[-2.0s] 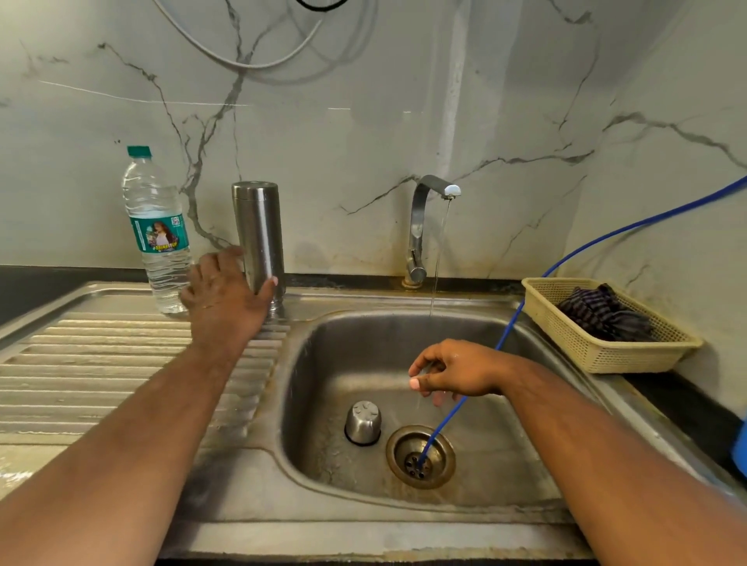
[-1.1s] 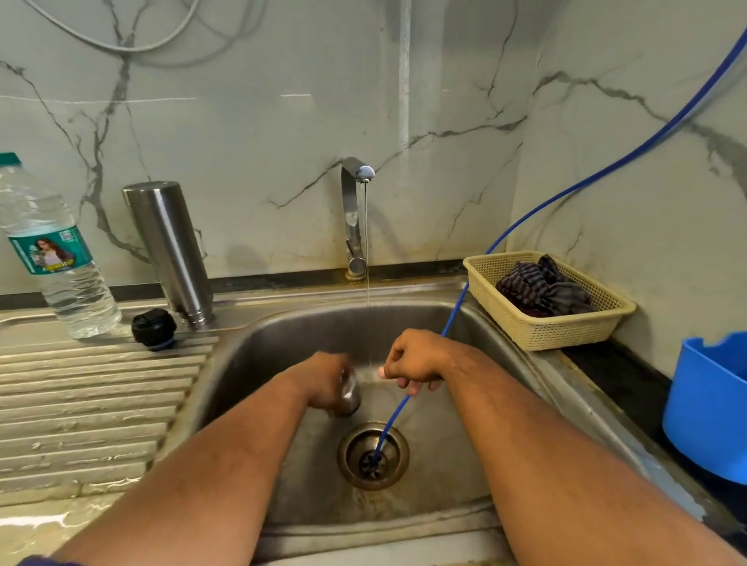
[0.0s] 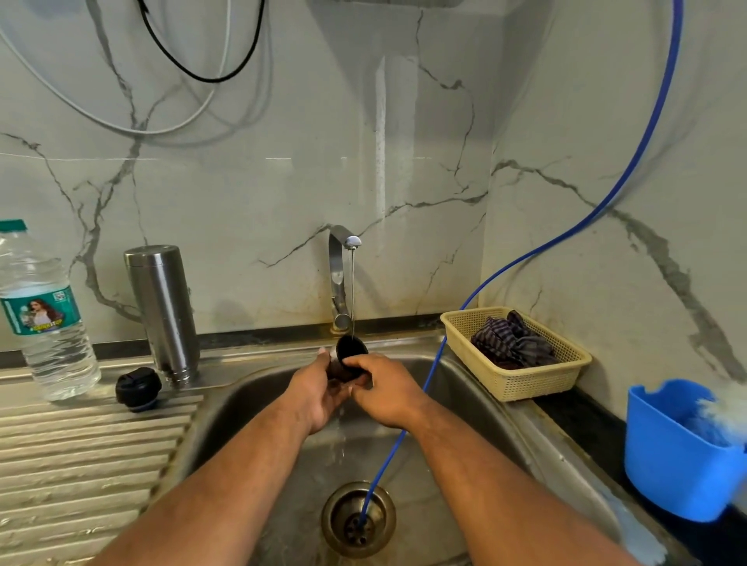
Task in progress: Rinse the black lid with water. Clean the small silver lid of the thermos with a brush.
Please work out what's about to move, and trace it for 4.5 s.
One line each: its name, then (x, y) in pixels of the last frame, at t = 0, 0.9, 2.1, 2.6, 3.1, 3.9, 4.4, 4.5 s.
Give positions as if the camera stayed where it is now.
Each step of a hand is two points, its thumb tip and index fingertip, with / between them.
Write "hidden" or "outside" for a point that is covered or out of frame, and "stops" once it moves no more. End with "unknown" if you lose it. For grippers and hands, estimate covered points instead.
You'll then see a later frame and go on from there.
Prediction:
small silver thermos lid: (347, 357) (437, 385) (581, 442) (577, 443) (561, 434) (290, 384) (294, 393) (290, 405)
blue and white bottle brush: (725, 414) (725, 414) (745, 284) outside outside (381, 347) (374, 372) (371, 383)
left hand: (327, 350)/(348, 363) (457, 393)/(437, 360) (605, 456)/(550, 381) (600, 456)/(548, 381) (577, 439)/(543, 387) (334, 392)/(322, 373) (331, 416)/(314, 371) (325, 416)/(310, 373)
right hand: (353, 388)/(345, 354) (519, 355)/(503, 354) outside/(704, 279) outside/(742, 250) outside/(713, 248) (384, 367)/(360, 338) (389, 389)/(346, 352) (380, 388)/(339, 354)

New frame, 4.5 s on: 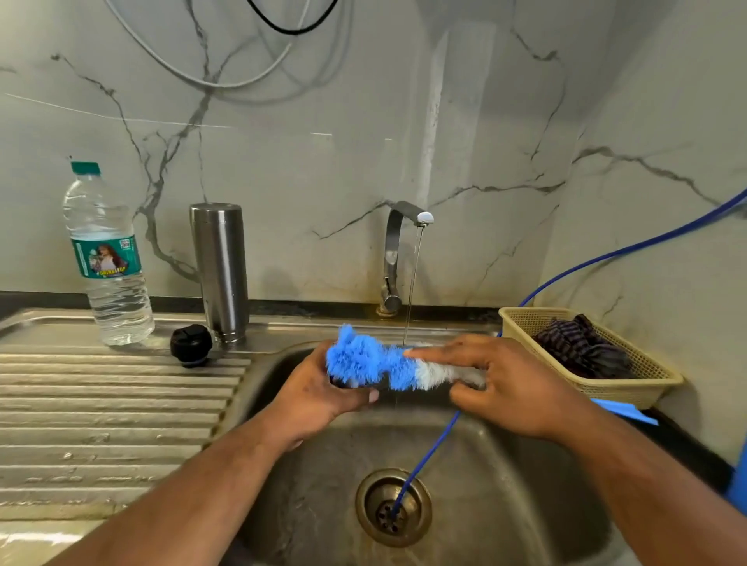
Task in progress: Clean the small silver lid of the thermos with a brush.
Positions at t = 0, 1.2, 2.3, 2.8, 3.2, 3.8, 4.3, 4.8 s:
small silver thermos lid: (348, 384) (335, 358) (331, 356) (337, 352) (332, 353) (334, 344) (337, 362) (335, 347)
blue and white bottle brush: (430, 372) (412, 354) (411, 362) (406, 353) (422, 357) (424, 349) (412, 362) (421, 347)
left hand: (380, 400)/(363, 353) (307, 324)/(349, 345) (321, 327)/(340, 328) (325, 330)/(345, 327) (330, 318)/(346, 327) (327, 319)/(345, 319) (314, 326)/(347, 326) (349, 318)/(350, 324)
right hand: (451, 380)/(407, 337) (433, 371)/(398, 323) (419, 373)/(394, 328) (406, 362)/(397, 327) (415, 363)/(408, 334) (418, 362)/(409, 324) (410, 377)/(399, 339) (417, 361)/(407, 326)

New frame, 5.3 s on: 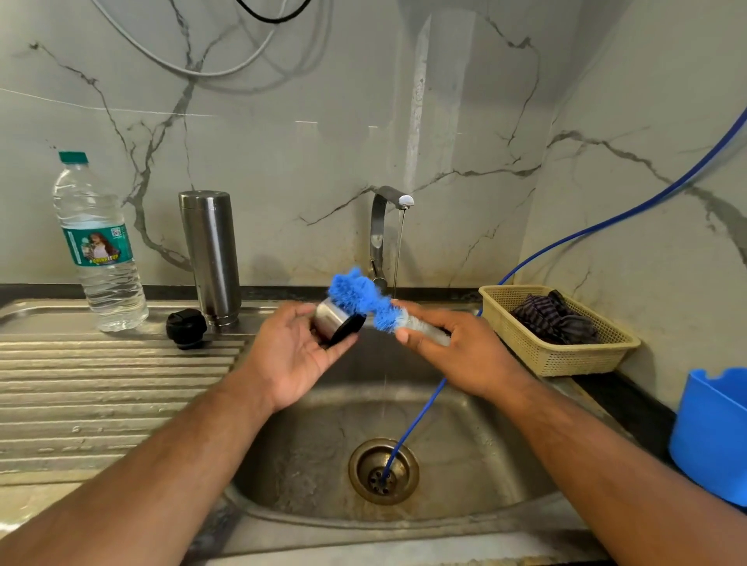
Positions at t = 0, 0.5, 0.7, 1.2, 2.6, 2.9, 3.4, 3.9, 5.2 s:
small silver thermos lid: (337, 323) (318, 323) (321, 319) (320, 307) (334, 355) (325, 325) (312, 324) (313, 317) (337, 350)
blue and white bottle brush: (405, 321) (400, 324) (402, 322) (411, 311) (394, 344) (406, 318) (391, 322) (415, 304) (399, 345)
left hand: (316, 308)/(341, 310) (304, 281)/(329, 302) (280, 277)/(332, 303) (338, 309)/(332, 304) (355, 352)/(349, 323) (315, 275)/(341, 317) (312, 296)/(330, 298) (298, 304)/(312, 310) (350, 326)/(350, 328)
right hand: (400, 334)/(393, 303) (393, 337)/(384, 303) (395, 335)/(388, 299) (401, 322)/(398, 289) (386, 349)/(376, 310) (406, 327)/(390, 299) (392, 335)/(377, 304) (409, 320)/(403, 279) (392, 345)/(381, 317)

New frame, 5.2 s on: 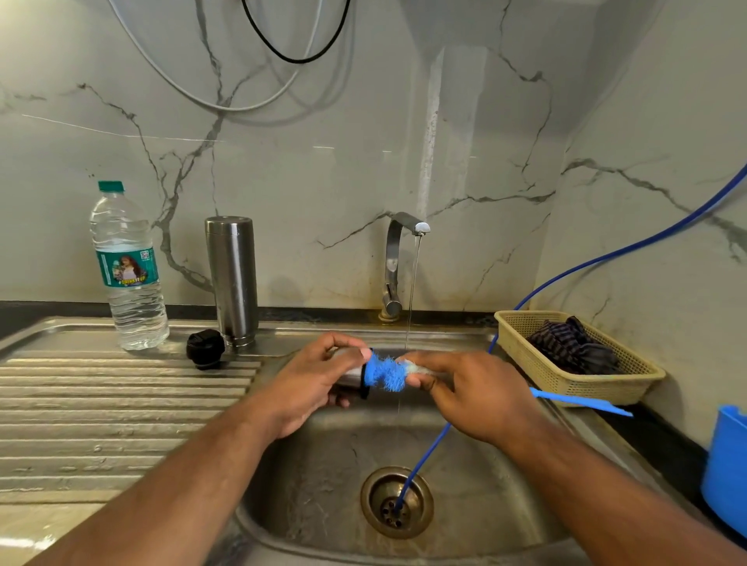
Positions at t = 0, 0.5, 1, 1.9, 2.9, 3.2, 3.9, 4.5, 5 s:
small silver thermos lid: (354, 375) (349, 370) (353, 378) (341, 373) (333, 380) (345, 381) (334, 379) (340, 372) (342, 370)
blue and white bottle brush: (416, 371) (412, 373) (416, 375) (406, 370) (405, 379) (407, 390) (412, 366) (405, 376) (406, 369)
left hand: (366, 351)/(366, 353) (366, 355)/(369, 354) (361, 366)/(371, 363) (347, 339)/(368, 386) (341, 323)/(353, 352) (377, 360)/(370, 359) (350, 347)/(362, 380) (346, 313)/(363, 345) (358, 342)/(363, 359)
right hand: (409, 371)/(397, 343) (407, 375)/(396, 342) (411, 371)/(405, 350) (407, 373)/(398, 344) (403, 385)/(390, 351) (402, 378)/(393, 386) (412, 375)/(388, 344) (396, 375)/(393, 348) (400, 364)/(398, 347)

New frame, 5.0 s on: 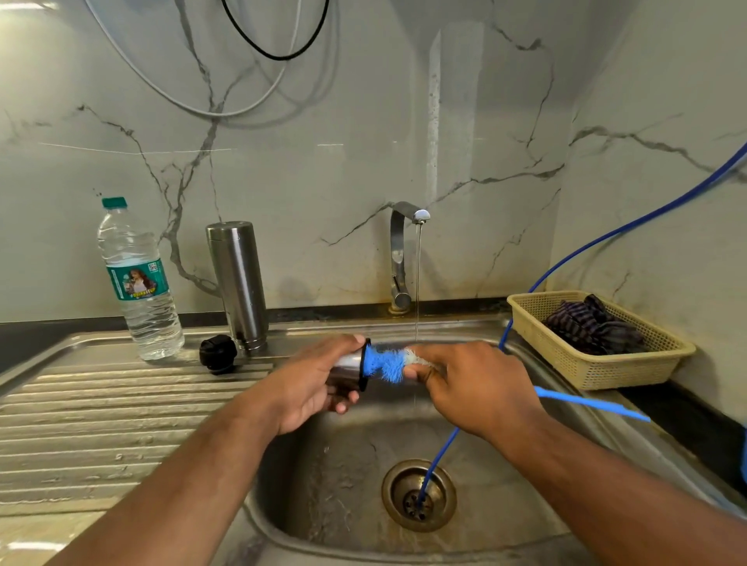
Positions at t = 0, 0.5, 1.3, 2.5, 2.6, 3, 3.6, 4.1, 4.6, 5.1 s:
small silver thermos lid: (349, 366) (346, 369) (356, 368) (358, 360) (353, 375) (351, 359) (337, 363) (348, 405) (356, 382) (350, 383)
blue and white bottle brush: (413, 362) (408, 355) (415, 362) (417, 357) (414, 368) (411, 355) (413, 342) (403, 364) stops
left hand: (362, 337)/(371, 354) (356, 336)/(373, 375) (375, 356)/(374, 353) (371, 345)/(374, 343) (360, 326)/(370, 342) (353, 330)/(372, 352) (341, 331)/(352, 354) (361, 356)/(365, 392) (349, 330)/(354, 358) (361, 333)/(370, 360)
right hand: (407, 357)/(405, 339) (404, 373)/(393, 341) (409, 360)/(400, 329) (412, 351)/(409, 334) (410, 361)/(405, 337) (410, 352)/(405, 327) (420, 355)/(403, 324) (413, 370)/(389, 352) (392, 370)/(390, 347) (401, 373)/(389, 347)

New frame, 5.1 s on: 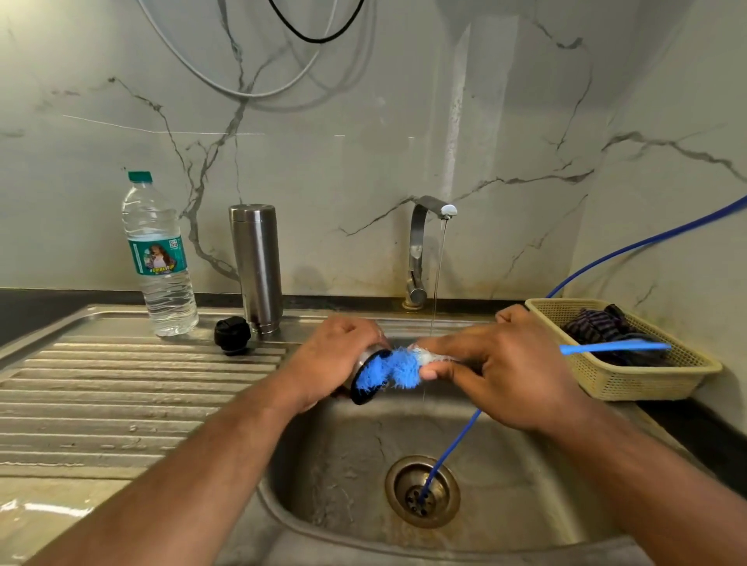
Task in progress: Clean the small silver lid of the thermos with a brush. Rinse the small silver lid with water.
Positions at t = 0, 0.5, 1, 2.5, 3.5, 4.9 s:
small silver thermos lid: (366, 373) (373, 349) (375, 343) (426, 375) (409, 364) (423, 338)
blue and white bottle brush: (427, 361) (447, 327) (460, 326) outside outside hidden
left hand: (381, 325)/(388, 352) (402, 358)/(358, 300) (408, 359)/(362, 294) (457, 409)/(437, 357) (442, 388)/(421, 342) (432, 361)/(420, 342)
right hand: (423, 367)/(410, 340) (444, 333)/(432, 298) (454, 336)/(437, 298) outside (562, 347)/(525, 268) (409, 345)/(433, 319)

